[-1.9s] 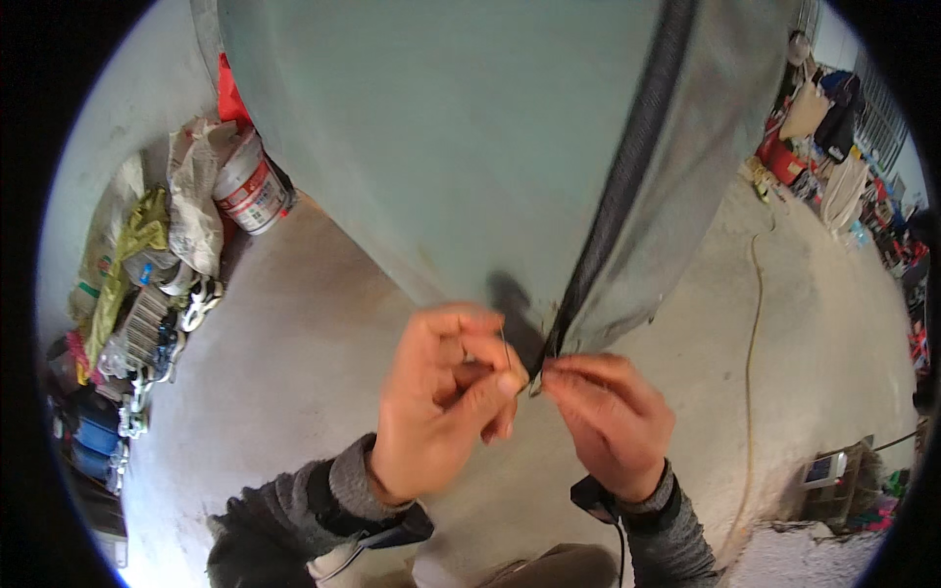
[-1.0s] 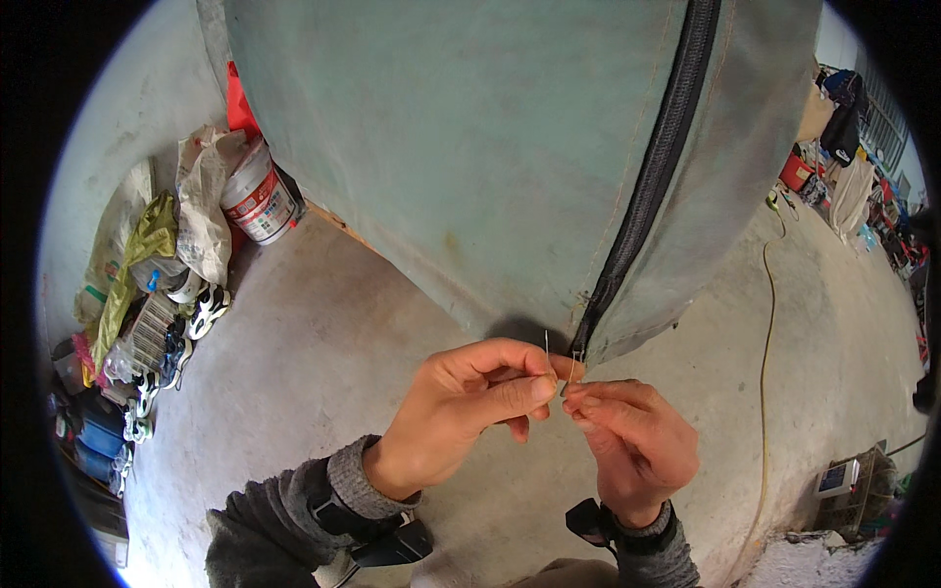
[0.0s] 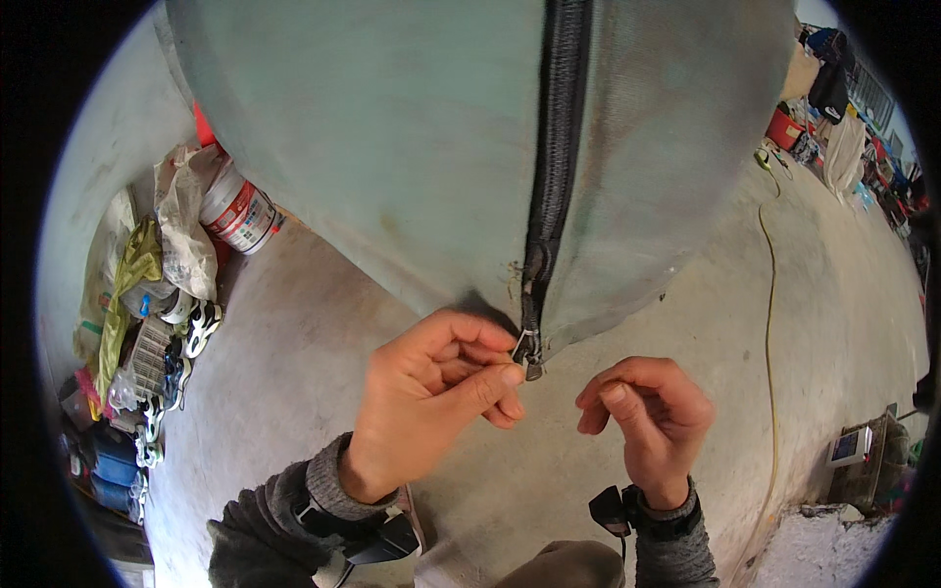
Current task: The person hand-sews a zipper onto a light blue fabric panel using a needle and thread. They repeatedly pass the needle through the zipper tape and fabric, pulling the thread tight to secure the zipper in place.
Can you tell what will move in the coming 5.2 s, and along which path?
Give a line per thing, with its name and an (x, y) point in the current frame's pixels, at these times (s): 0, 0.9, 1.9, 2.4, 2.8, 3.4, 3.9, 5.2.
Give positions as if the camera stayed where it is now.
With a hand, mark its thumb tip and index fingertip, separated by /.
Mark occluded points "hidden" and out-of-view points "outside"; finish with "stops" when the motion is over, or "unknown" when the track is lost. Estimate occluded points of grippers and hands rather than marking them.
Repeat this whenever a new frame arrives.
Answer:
sewing needle with thread: (519, 345) (523, 352) (540, 318) (531, 365) (534, 339) (525, 367) (546, 330) (540, 326)
light blue fabric panel with black zipper: (478, 154) (475, 126) (460, 103) (456, 103) (454, 99) (460, 102) (456, 105) (454, 125)
left hand: (513, 371)/(510, 346) (512, 375)/(511, 366) (504, 379)/(509, 375) (508, 384)/(508, 382) (500, 373)/(508, 369) (512, 376)/(514, 376) (515, 373)/(515, 369) (518, 369)/(521, 364)
right hand: (605, 388)/(600, 381) (596, 352)/(609, 334) (573, 349)/(575, 329) (559, 379)/(556, 345) (552, 358)/(561, 337) (550, 370)/(565, 375) (559, 335)/(573, 329) (562, 317)/(566, 302)

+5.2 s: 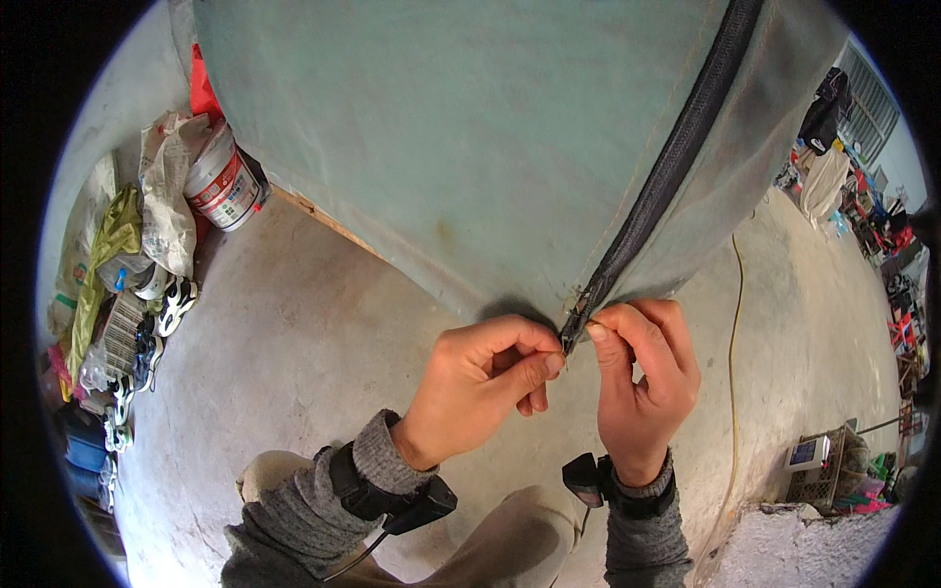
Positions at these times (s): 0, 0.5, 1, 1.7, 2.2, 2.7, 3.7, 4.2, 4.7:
sewing needle with thread: (578, 329) (560, 346) (565, 352) (564, 335) (559, 336) (565, 338) (564, 327) (565, 322) (570, 318)
light blue fabric panel with black zipper: (518, 147) (520, 160) (511, 166) (512, 175) (510, 178) (509, 182) (511, 181) (516, 179) (520, 178)
left hand: (555, 363)/(556, 359) (540, 360)/(539, 362) (533, 343)/(537, 351) (544, 347)/(548, 341) (546, 349)/(544, 345) (550, 352)/(544, 346) (543, 344)/(547, 316) (546, 326)/(551, 318) (549, 322)/(555, 315)
right hand: (597, 323)/(604, 312) (572, 375)/(576, 351) (559, 387)/(576, 369) (567, 351)/(580, 335) (563, 344)/(599, 331) (565, 345)/(575, 331) (570, 333)/(574, 319) (570, 333)/(575, 319) (571, 331)/(581, 315)

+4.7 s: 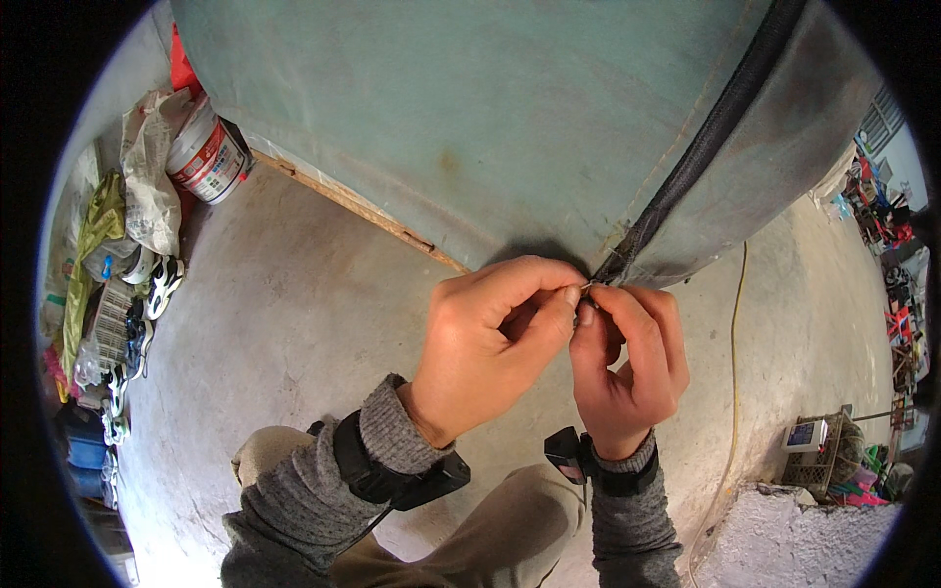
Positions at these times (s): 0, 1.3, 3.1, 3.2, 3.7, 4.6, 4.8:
sewing needle with thread: (587, 287) (598, 276) (599, 300) (600, 300) (590, 329) (578, 325) (590, 309)
left hand: (561, 291)/(567, 283) (568, 266)/(545, 258) (586, 261)/(548, 258) (586, 261)/(548, 258) (589, 295)/(588, 294) (573, 287)/(582, 304) (574, 288)/(582, 306)
right hand: (586, 302)/(601, 284) (608, 289)/(622, 282) (594, 331)/(605, 320) (594, 330)/(605, 320) (592, 355)/(604, 347) (578, 368)/(575, 353) (595, 335)/(590, 319)

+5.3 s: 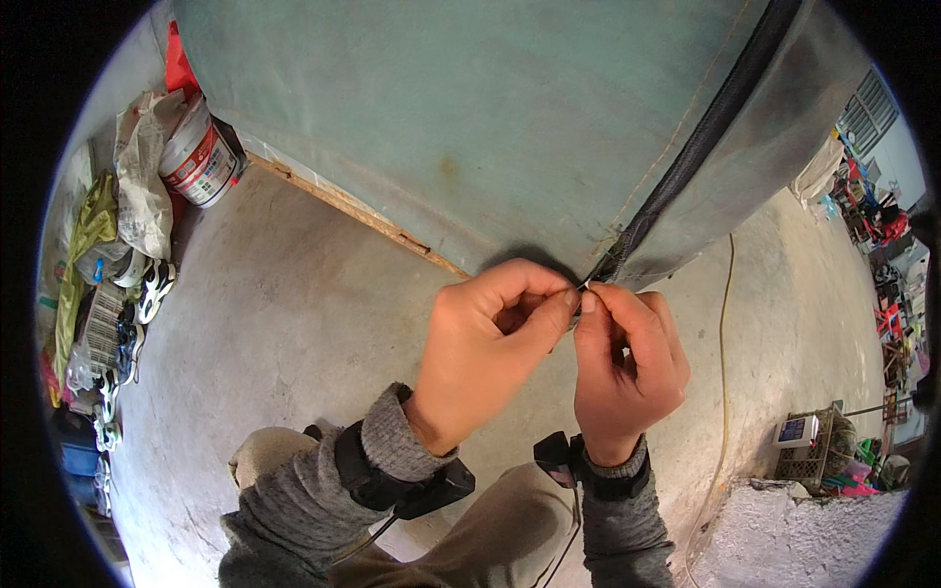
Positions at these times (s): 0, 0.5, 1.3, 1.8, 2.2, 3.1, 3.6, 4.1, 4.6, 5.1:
sewing needle with thread: (582, 288) (582, 280) (582, 268) (595, 266) (590, 266) (606, 264) (604, 261) (609, 268) (613, 277) (614, 281)
left hand: (567, 300)/(566, 300) (562, 291)/(562, 280) (568, 283)/(563, 264) (573, 267)/(573, 268) (572, 271)/(574, 262) (581, 249)/(570, 252) (577, 253)/(554, 247) (583, 256)/(552, 249) (586, 251)/(553, 247) (582, 246)/(558, 246)
right hand: (589, 297)/(602, 284) (589, 288)/(598, 265) (598, 278)/(600, 252) (602, 286)/(611, 267) (597, 280)/(605, 263) (616, 275)/(623, 269) (614, 274)/(624, 268) (613, 276)/(624, 270) (623, 299)/(631, 293) (622, 311)/(633, 300)

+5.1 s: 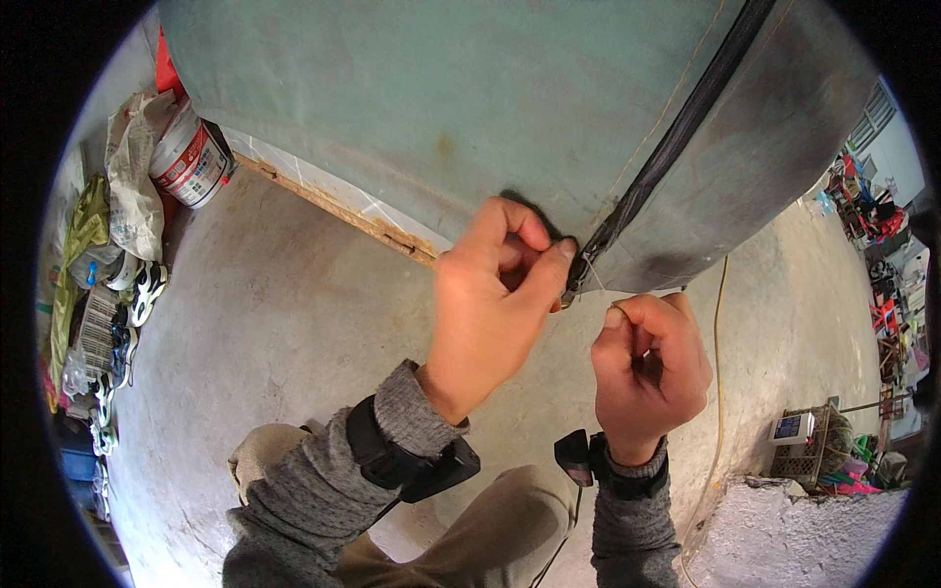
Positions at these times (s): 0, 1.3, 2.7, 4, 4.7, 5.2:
sewing needle with thread: (600, 282) (578, 292) (568, 270) (574, 269) (587, 263) (594, 263)
left hand: (566, 246)/(540, 247) (561, 280)/(560, 294) (554, 290)/(551, 269) (557, 270)/(558, 269) (563, 266)/(562, 259) (567, 254)/(547, 255)
right hand: (609, 314)/(619, 303) (574, 309)/(581, 300) (578, 284)/(584, 267) (583, 286)/(588, 274) (592, 268)/(600, 260) (600, 273)/(609, 265)

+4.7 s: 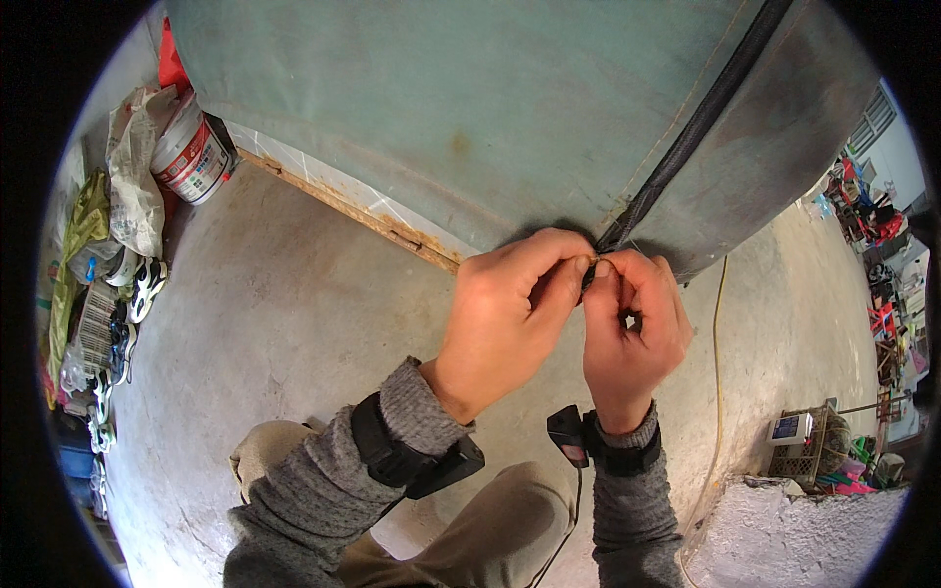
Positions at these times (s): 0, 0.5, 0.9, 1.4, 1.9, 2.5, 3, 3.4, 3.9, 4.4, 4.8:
sewing needle with thread: (597, 260) (603, 260) (606, 260) (608, 259) (609, 263) (615, 275) (607, 262) (608, 264) (610, 268) (599, 289) (587, 284)
left hand: (573, 263)/(573, 256) (577, 251)/(557, 252) (576, 241)/(555, 245) (575, 247)/(554, 245) (583, 255)/(556, 243) (585, 247)/(555, 243) (585, 248)/(558, 242) (587, 250)/(558, 240) (584, 251)/(556, 242) (586, 269)/(584, 279) (575, 275)/(573, 281)
right hand: (601, 265)/(610, 257) (609, 270)/(618, 262) (615, 275)/(624, 268) (619, 272)/(629, 267) (619, 274)/(628, 271) (627, 295)/(637, 289) (611, 274)/(627, 262) (623, 276)/(623, 272) (621, 281)/(627, 277) (590, 302)/(599, 292) (590, 291)/(601, 284)

